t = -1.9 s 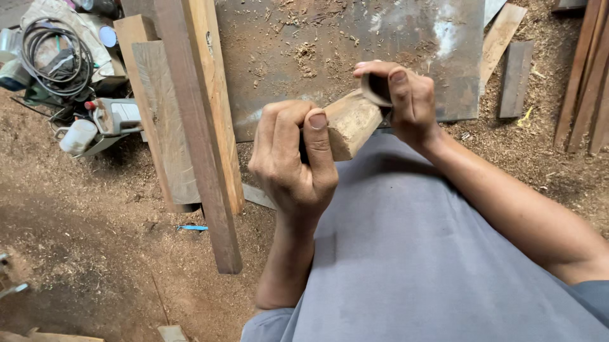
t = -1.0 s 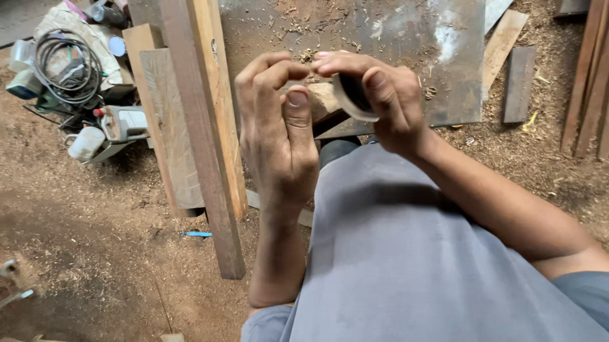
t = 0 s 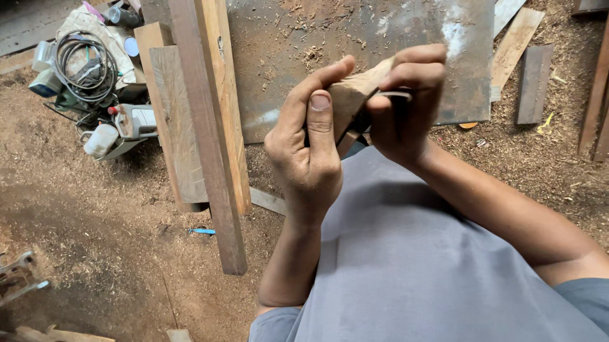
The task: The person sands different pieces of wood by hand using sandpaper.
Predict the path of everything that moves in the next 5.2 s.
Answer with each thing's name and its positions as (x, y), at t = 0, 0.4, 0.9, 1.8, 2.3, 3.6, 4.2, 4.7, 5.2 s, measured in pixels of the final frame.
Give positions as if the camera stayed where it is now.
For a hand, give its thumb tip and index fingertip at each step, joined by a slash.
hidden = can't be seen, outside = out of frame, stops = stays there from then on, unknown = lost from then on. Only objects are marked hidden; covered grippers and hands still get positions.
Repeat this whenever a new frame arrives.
grooved wooden plank: (354, 103) (355, 99) (361, 91) (343, 118) (353, 101) (345, 92) (353, 107) (328, 111) (288, 137)
curled piece of sandpaper: (392, 99) (383, 115) (374, 116) (372, 105) (366, 127) (357, 120) (366, 87) (326, 107) (321, 127)
left hand: (320, 93)/(339, 76) (322, 91)/(342, 75) (313, 90)/(336, 77) (313, 113)/(323, 91) (319, 106)/(332, 90) (304, 100)/(301, 65) (357, 138)/(320, 92) (324, 141)/(298, 118) (275, 164)/(273, 151)
right hand: (371, 109)/(392, 76) (368, 133)/(404, 103) (373, 112)/(395, 115) (368, 109)/(365, 78) (359, 125)/(388, 108) (350, 139)/(355, 110) (376, 106)/(377, 91) (345, 114)/(315, 98) (331, 126)/(313, 113)

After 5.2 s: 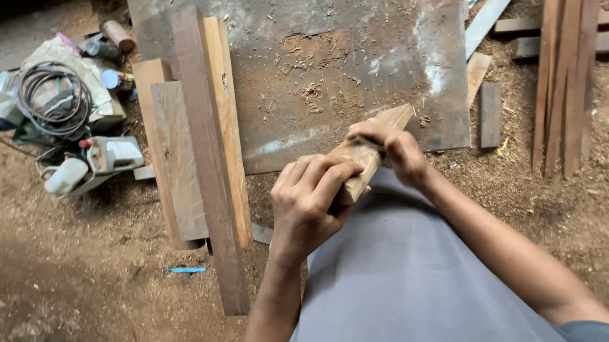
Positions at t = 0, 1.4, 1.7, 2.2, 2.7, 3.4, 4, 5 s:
grooved wooden plank: (366, 152) (378, 131) (381, 128) (383, 125) (377, 133) (361, 131) (326, 141) (417, 127)
curled piece of sandpaper: (371, 144) (373, 122) (372, 126) (359, 138) (365, 126) (374, 120) (349, 129) hidden
left hand: (347, 179)/(354, 165) (371, 170)/(348, 145) (381, 171)/(358, 145) (383, 176)/(358, 147) (383, 178)/(342, 151) (349, 163)/(328, 138) (283, 174)/(270, 150) (347, 157)/(337, 131)
right hand: (394, 142)/(353, 132) (389, 119)/(359, 101) (388, 118)/(356, 111) (377, 135)/(348, 127) (373, 111)/(341, 106) (381, 139)/(358, 93) (352, 144)/(329, 122) (471, 133)/(474, 94)

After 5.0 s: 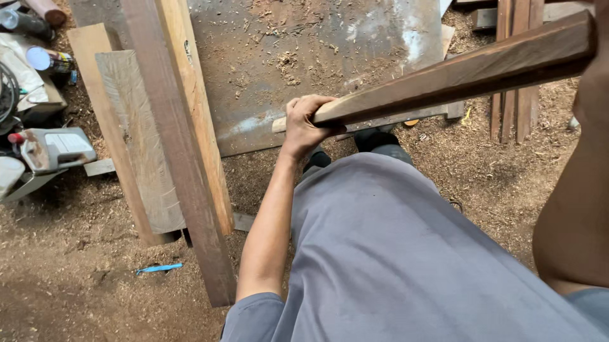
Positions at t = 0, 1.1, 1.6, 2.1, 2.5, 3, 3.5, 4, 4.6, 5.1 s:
grooved wooden plank: (438, 84) (369, 121) (330, 111) (339, 117) (352, 123) (369, 130) (363, 133) (368, 120) (400, 104) (461, 45)
curled piece of sandpaper: hidden (453, 108) (366, 116) (363, 130) (357, 157) (393, 67) (384, 79) (422, 138) (490, 110) (482, 44)
left hand: (346, 130)/(335, 103) (372, 144)/(357, 95) (368, 138)/(340, 57) (377, 133)/(359, 78) (394, 176)/(384, 59) (396, 135)/(358, 67) (396, 147)/(371, 71) (382, 188)/(360, 64) (412, 120)/(393, 63) (483, 48)/(436, 25)
right hand: (536, 68)/(534, 25) (428, 182)/(413, 59) (357, 155)/(328, 70) (345, 145)/(321, 75) (350, 183)/(318, 130) (385, 124)/(385, 92) (384, 137)/(386, 106) (457, 144)/(438, 129) (538, 96)/(520, 105) (504, 57)/(485, 62)

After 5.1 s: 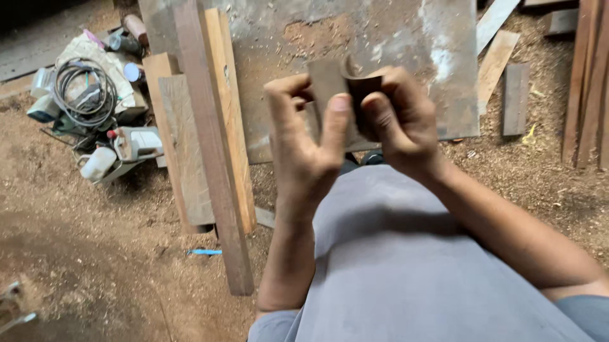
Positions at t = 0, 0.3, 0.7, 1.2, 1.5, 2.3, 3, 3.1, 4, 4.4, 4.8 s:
grooved wooden plank: (329, 95) (340, 92) (327, 84) (307, 87) (320, 86) (319, 82) (269, 142) (278, 141) (316, 121) (297, 127) (299, 131)
curled piece of sandpaper: (362, 91) (363, 90) (355, 86) (337, 89) (347, 73) (354, 68) (268, 136) (272, 139) (275, 135) (301, 121) (311, 120)
left hand: (341, 99)/(310, 78) (340, 85)/(324, 40) (319, 73)/(312, 38) (295, 97)/(290, 58) (307, 96)/(294, 49) (350, 130)/(276, 43) (220, 158)/(202, 117) (227, 159)/(221, 126) (275, 136)/(289, 133) (274, 155)/(279, 151) (269, 124)/(264, 121)
right hand: (376, 103)/(373, 105) (371, 114)/(366, 100) (357, 101)/(354, 92) (346, 119)/(349, 108) (344, 77)/(345, 76) (361, 78)/(358, 75) (274, 153)/(274, 141) (275, 154)/(276, 143) (281, 144)/(277, 134) (303, 127)/(301, 118) (313, 127)/(311, 119)

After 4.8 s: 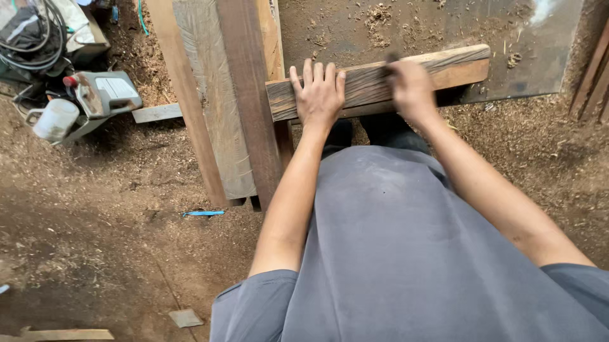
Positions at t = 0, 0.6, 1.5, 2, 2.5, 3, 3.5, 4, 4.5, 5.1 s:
grooved wooden plank: (379, 82) (383, 83) (379, 89) (379, 85) (382, 88) (385, 86) (384, 83) (385, 84) (395, 93) (393, 91)
curled piece of sandpaper: (391, 66) (403, 66) (375, 90) (368, 94) (398, 74) (438, 64) (390, 78) (360, 82) (375, 93) (422, 72)
left hand: (344, 72)/(332, 66) (347, 74)/(334, 74) (356, 75)/(344, 70) (350, 76)/(343, 67) (345, 69)/(335, 74) (346, 72)/(337, 76) (347, 67)/(338, 71) (344, 71)/(336, 76) (350, 76)/(341, 78) (351, 77)/(342, 81)
right hand: (393, 77)/(392, 66) (402, 77)/(404, 67) (394, 98)/(385, 91) (389, 94)/(382, 85) (403, 81)/(396, 73) (431, 75)/(435, 68) (393, 93)/(394, 83) (367, 100)/(363, 90) (381, 103)/(374, 95) (422, 89)/(414, 84)

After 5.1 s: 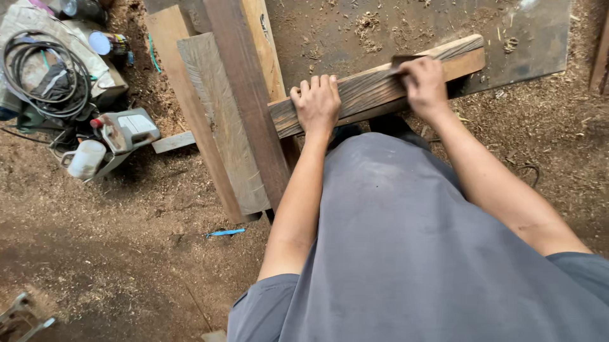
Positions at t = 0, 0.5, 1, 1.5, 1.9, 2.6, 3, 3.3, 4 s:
grooved wooden plank: (378, 86) (373, 86) (375, 82) (375, 86) (379, 86) (377, 98) (381, 100) (382, 98) (375, 92)
curled piece of sandpaper: (403, 65) (400, 59) (362, 74) (372, 63) (361, 73) (360, 100) (375, 100) (362, 104) (422, 82)
left hand: (334, 78)/(327, 83) (329, 79)/(324, 80) (318, 80)/(312, 83) (342, 96)/(320, 79) (331, 104)/(328, 81) (331, 124)/(326, 99) (335, 125)/(326, 98) (337, 125)/(328, 96) (361, 105)/(365, 87)
right hand: (406, 81)/(397, 77) (397, 72)/(395, 66) (366, 89)/(356, 84) (379, 75)/(381, 64) (363, 88)/(363, 72) (360, 118)/(350, 81) (374, 120)/(365, 82) (366, 120)/(354, 87) (418, 95)/(416, 66)

